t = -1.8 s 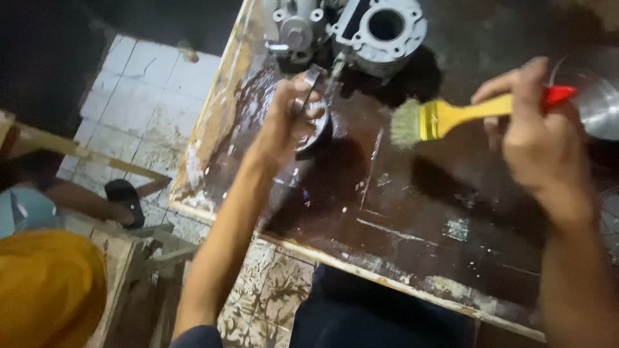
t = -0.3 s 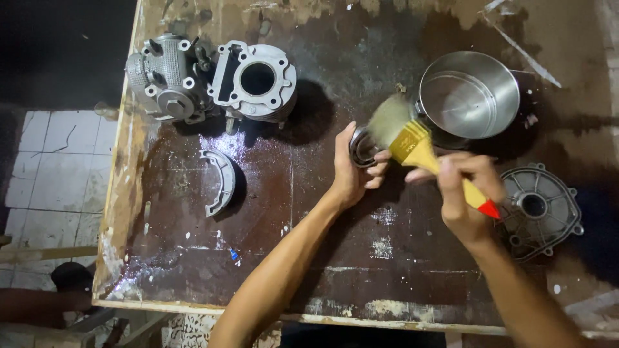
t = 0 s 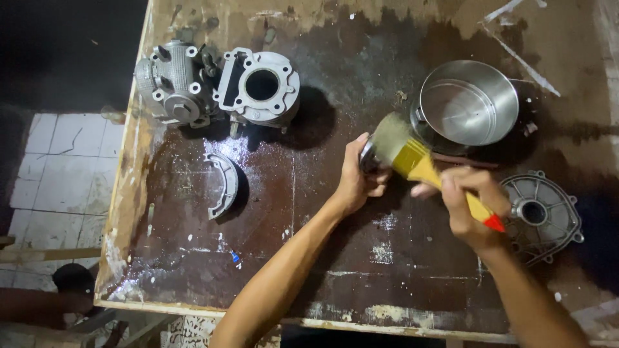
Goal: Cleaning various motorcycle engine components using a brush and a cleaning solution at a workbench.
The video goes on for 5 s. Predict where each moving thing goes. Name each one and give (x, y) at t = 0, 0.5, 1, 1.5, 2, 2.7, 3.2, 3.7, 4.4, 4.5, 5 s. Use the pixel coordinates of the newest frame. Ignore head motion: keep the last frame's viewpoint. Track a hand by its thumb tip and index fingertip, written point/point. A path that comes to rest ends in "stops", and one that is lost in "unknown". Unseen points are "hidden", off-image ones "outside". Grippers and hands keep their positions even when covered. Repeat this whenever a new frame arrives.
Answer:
yellow paintbrush with red tip: (431, 175) (435, 186) (439, 179) (433, 174) (441, 173) (436, 185) (423, 194) (441, 182) (424, 194) (442, 178) (439, 183)
steel ball bearing: (369, 157) (377, 164) (379, 163) (373, 157) (373, 154) (360, 149) (361, 145) (372, 159) (369, 153) (376, 150) (376, 157)
left hand: (360, 130)/(390, 147) (375, 145)/(400, 131) (370, 142)/(397, 135) (357, 141)/(389, 149) (345, 129)/(389, 130) (345, 135)/(374, 130) (347, 133)/(378, 126) (328, 137)/(388, 123) (332, 133)/(391, 123) (348, 135)/(389, 125) (369, 139)/(387, 123)
right hand: (450, 181)/(458, 185) (451, 192)/(457, 196) (454, 189)/(462, 192) (444, 184)/(451, 184) (455, 178)/(457, 183) (449, 191)/(453, 194) (438, 206)/(446, 202) (454, 192)/(461, 196) (441, 205)/(449, 213) (458, 189)/(466, 200) (450, 199)/(459, 198)

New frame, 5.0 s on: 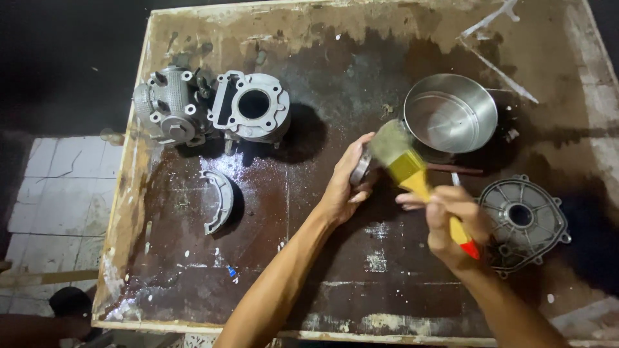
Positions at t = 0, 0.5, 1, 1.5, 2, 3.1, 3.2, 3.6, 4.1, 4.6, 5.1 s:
yellow paintbrush with red tip: (420, 189) (413, 194) (415, 191) (416, 189) (413, 183) (404, 205) (421, 190) (407, 199) (415, 190) (426, 201) (578, 187)
steel ball bearing: (363, 167) (354, 163) (358, 172) (358, 173) (359, 168) (350, 164) (353, 165) (354, 164) (358, 167) (381, 163) (566, 168)
left hand: (355, 150)/(371, 135) (348, 147)/(364, 140) (331, 142)/(371, 142) (330, 146)/(370, 149) (336, 144)/(383, 147) (327, 141)/(373, 155) (327, 142)/(372, 148) (329, 142)/(375, 148) (334, 145)/(375, 153) (345, 146)/(383, 144) (514, 150)/(518, 169)
right hand: (431, 203)/(439, 202) (422, 205)/(428, 206) (429, 197)/(433, 205) (428, 197)/(433, 201) (423, 190)/(429, 191) (422, 205)/(427, 212) (433, 195)/(437, 197) (422, 202)/(423, 204) (427, 191)/(432, 197) (431, 208)/(434, 205) (574, 185)/(565, 179)

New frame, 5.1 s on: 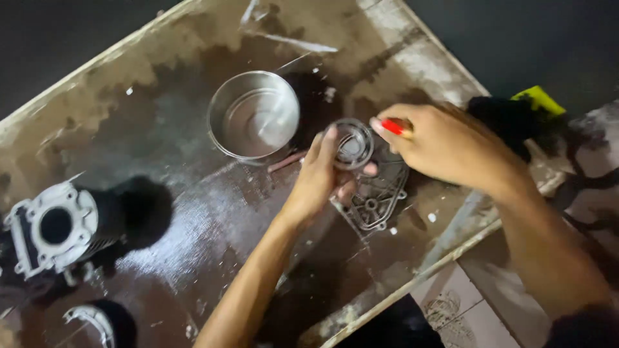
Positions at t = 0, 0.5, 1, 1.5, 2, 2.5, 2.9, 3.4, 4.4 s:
yellow paintbrush with red tip: (400, 130) (400, 74) (405, 80) (241, 233) (157, 291) (260, 144) (236, 212) (287, 122) (240, 204)
steel ball bearing: (349, 144) (380, 92) (388, 99) hidden hidden hidden (343, 128) stops
curved brake shoe: (98, 322) (98, 322) (98, 322) (98, 322) (91, 307) (126, 272) (182, 175) (204, 191) (216, 213)
left hand: (332, 126)/(353, 135) (375, 83)/(371, 85) (385, 105)/(357, 76) (185, 255)/(186, 232) (122, 310)/(92, 320) (108, 277)/(130, 254) (155, 192)/(206, 191) (158, 210)/(198, 180) (190, 198)/(211, 176)
right hand: (396, 131)/(390, 127) (384, 81)/(405, 104) (395, 90)/(419, 102) (210, 250)/(225, 237) (119, 310)/(160, 299) (282, 133)/(279, 147) (238, 209)/(251, 204) (287, 113)/(296, 120) (249, 209)/(262, 210)

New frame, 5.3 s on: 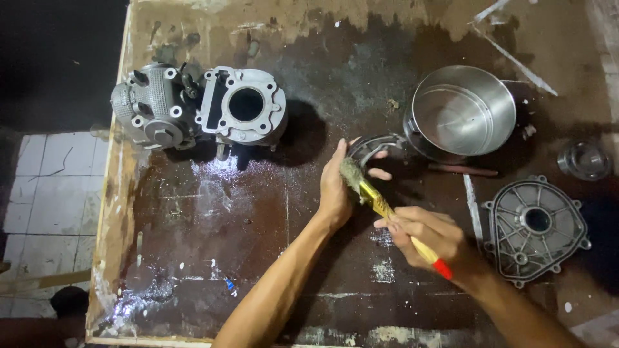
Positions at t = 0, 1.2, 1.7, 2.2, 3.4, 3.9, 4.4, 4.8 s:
yellow paintbrush with red tip: (390, 215) (424, 190) (409, 208) (398, 218) (438, 195) (421, 214) (402, 225) (443, 187)
curved brake shoe: (366, 150) (361, 163) (371, 154) (366, 155) (368, 150) (386, 151) stops
left hand: (340, 142)/(370, 138) (327, 143)/(361, 127) (318, 142)/(359, 129) (329, 139)/(361, 131) (351, 147)/(370, 148) (353, 167)/(372, 153) (347, 157)/(372, 158) (361, 156)/(372, 155)
right hand: (407, 229)/(407, 225) (434, 195)/(438, 199) (425, 202)/(431, 211) (414, 217)/(417, 225) (432, 209)/(436, 208) (430, 218)/(437, 228) (437, 220)/(440, 225) (446, 214)/(449, 217)

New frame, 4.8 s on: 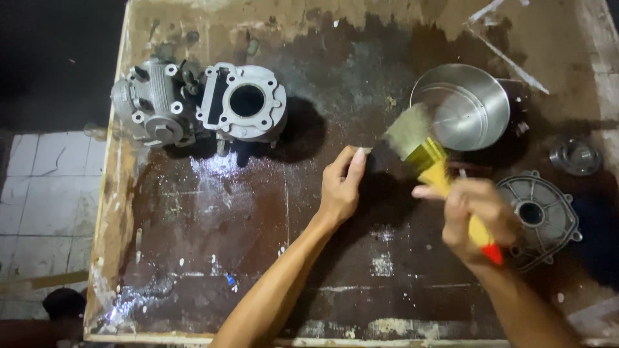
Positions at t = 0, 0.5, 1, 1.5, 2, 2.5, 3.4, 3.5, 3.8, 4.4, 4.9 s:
yellow paintbrush with red tip: (440, 184) (420, 210) (412, 219) (413, 217) (431, 195) (430, 204) (443, 189) (422, 202) (426, 197) (431, 195) (425, 199)
curved brake shoe: (382, 151) (385, 146) (373, 146) (373, 149) (372, 150) (367, 156) (377, 165) (376, 165) (375, 176) (376, 179) (374, 174)
left hand: (360, 155)/(370, 154) (350, 152)/(357, 167) (356, 156)/(359, 141) (360, 156)/(381, 146) (365, 147)/(376, 142) (362, 152)/(369, 145) (350, 150)/(375, 121) (357, 151)/(383, 125) (366, 154)/(383, 132) (358, 146)/(390, 159) (351, 144)/(383, 137)
right hand: (443, 209)/(446, 212) (411, 236)/(415, 234) (430, 231)/(430, 224) (425, 231)/(427, 221) (437, 215)/(437, 213) (442, 209)/(447, 209) (448, 199)/(447, 204) (437, 205)/(435, 204) (441, 200)/(442, 206) (437, 213)/(435, 211) (427, 217)/(430, 221)

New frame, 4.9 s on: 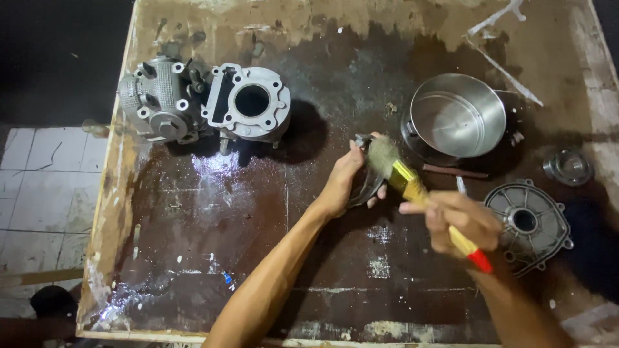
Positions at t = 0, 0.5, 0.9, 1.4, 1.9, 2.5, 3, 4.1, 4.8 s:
yellow paintbrush with red tip: (422, 198) (400, 209) (398, 201) (411, 201) (412, 204) (399, 197) (418, 191) (408, 191) (388, 216)
curved brake shoe: (371, 174) (364, 156) (354, 159) (353, 157) (352, 157) (352, 153) (357, 159) stops
left hand: (350, 144)/(380, 137) (331, 138)/(365, 130) (322, 134)/(358, 124) (313, 138)/(350, 123) (307, 138)/(344, 121) (316, 136)/(347, 119) (320, 138)/(356, 123) (316, 138)/(351, 115) (323, 139)/(355, 117)
right hand: (424, 215)/(426, 220) (394, 226)/(397, 231) (403, 212)/(407, 220) (409, 222)/(411, 226) (414, 208)/(415, 214) (413, 209)/(413, 219) (386, 222)/(390, 226) (404, 205)/(407, 207) (398, 217)/(401, 225)

